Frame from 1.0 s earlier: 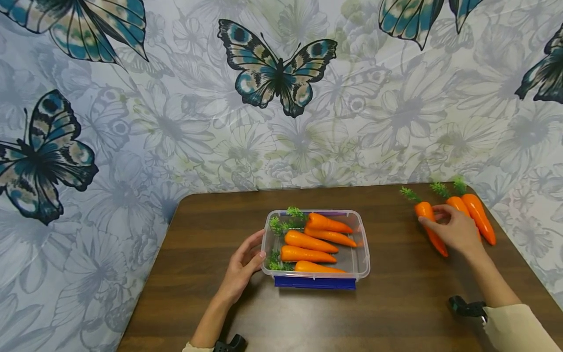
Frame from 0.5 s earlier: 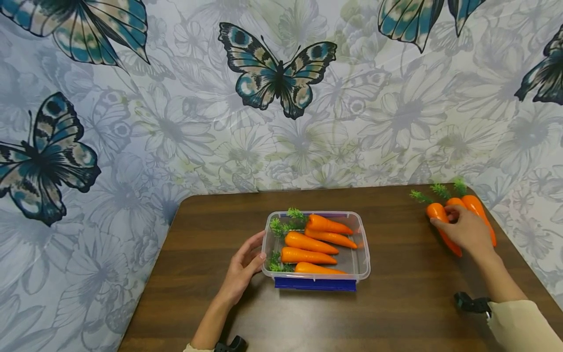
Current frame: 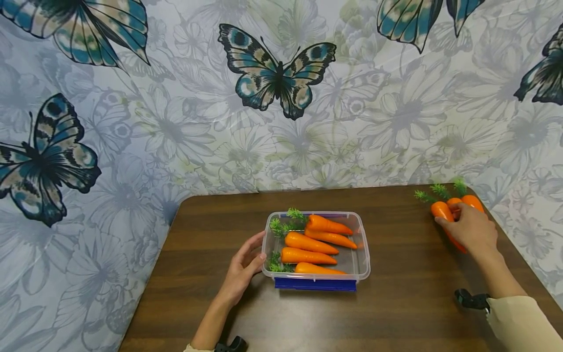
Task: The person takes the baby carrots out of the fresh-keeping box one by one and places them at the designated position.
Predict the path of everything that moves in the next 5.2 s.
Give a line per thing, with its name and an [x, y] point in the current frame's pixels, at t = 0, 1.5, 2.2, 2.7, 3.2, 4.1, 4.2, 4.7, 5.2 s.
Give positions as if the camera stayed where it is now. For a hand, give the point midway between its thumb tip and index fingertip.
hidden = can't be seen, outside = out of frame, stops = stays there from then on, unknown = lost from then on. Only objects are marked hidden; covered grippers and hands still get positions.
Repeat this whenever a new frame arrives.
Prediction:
right hand: [437, 211] [435, 214] [402, 216] [383, 216] [364, 215] [333, 223] [330, 223] [319, 222] [312, 227]

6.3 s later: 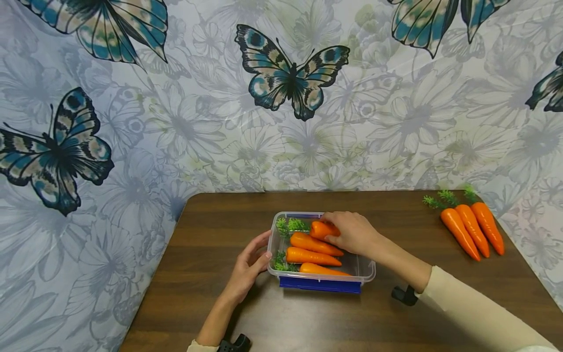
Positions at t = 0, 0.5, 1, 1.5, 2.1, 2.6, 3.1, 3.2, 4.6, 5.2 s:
orange carrot with green top: [330, 232] [329, 226] [336, 222] [351, 217] [371, 220] [385, 226] [401, 231] [405, 234] [433, 242] [442, 239]
right hand: [315, 231] [313, 225] [318, 219] [332, 213] [354, 211] [369, 216] [386, 221] [390, 222] [420, 228] [428, 231]

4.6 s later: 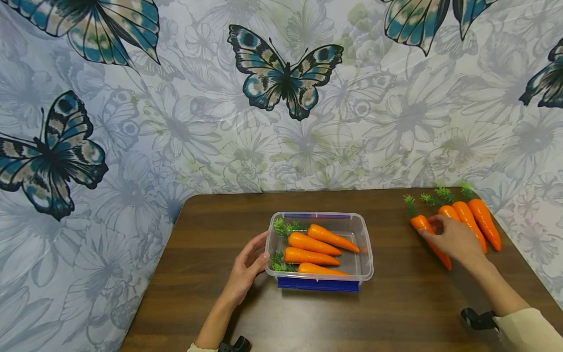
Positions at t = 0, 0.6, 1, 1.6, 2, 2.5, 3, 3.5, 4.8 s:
orange carrot with green top: [430, 240] [439, 237] [443, 231] [442, 229] [442, 231] stops
right hand: [417, 226] [425, 228] [431, 227] [433, 225] [433, 224] [433, 223] [433, 224] [428, 221] [376, 220]

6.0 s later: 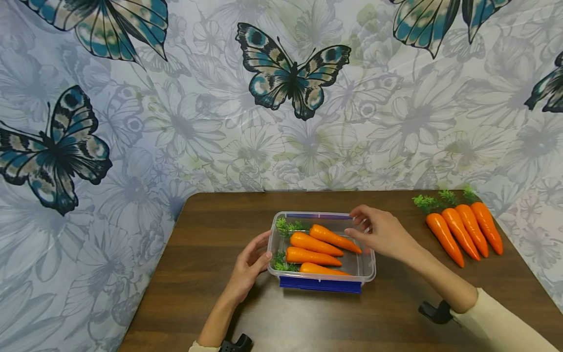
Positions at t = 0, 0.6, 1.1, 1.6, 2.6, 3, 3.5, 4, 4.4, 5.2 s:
orange carrot with green top: [334, 239] [334, 239] [334, 239] [334, 239] [331, 237] [331, 234] [336, 227] [348, 222] [366, 221] [391, 226]
right hand: [341, 225] [328, 223] [322, 226] [319, 234] [320, 235] [321, 232] [325, 225] [336, 216] [353, 214] [378, 217]

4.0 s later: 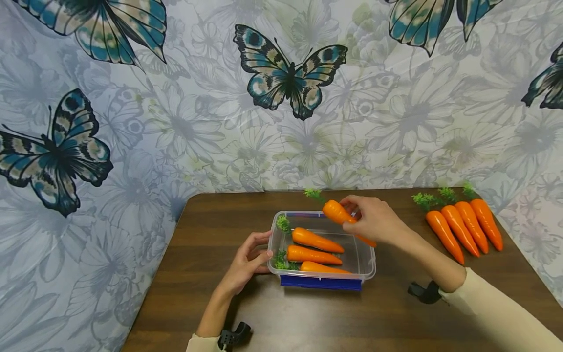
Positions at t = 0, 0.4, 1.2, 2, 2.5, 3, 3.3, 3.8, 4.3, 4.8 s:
orange carrot with green top: [347, 220] [364, 219] [390, 224] [410, 236] [418, 241] [425, 242] [428, 239] stops
right hand: [335, 215] [352, 212] [377, 215] [398, 226] [407, 232] [413, 234] [416, 234] [417, 229] [423, 227] [422, 227]

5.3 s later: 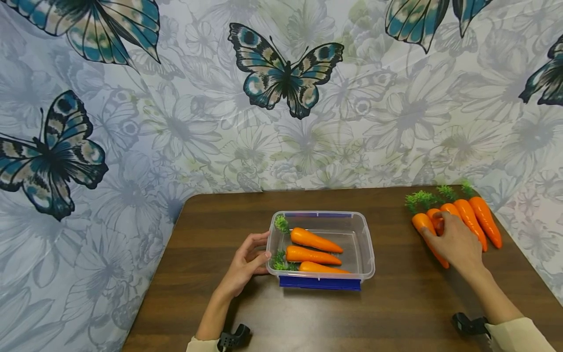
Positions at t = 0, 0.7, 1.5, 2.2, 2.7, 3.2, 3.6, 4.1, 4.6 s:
right hand: [421, 223] [393, 216] [357, 218] [328, 223] [314, 225] [305, 229] [298, 231] [296, 234] [298, 240]

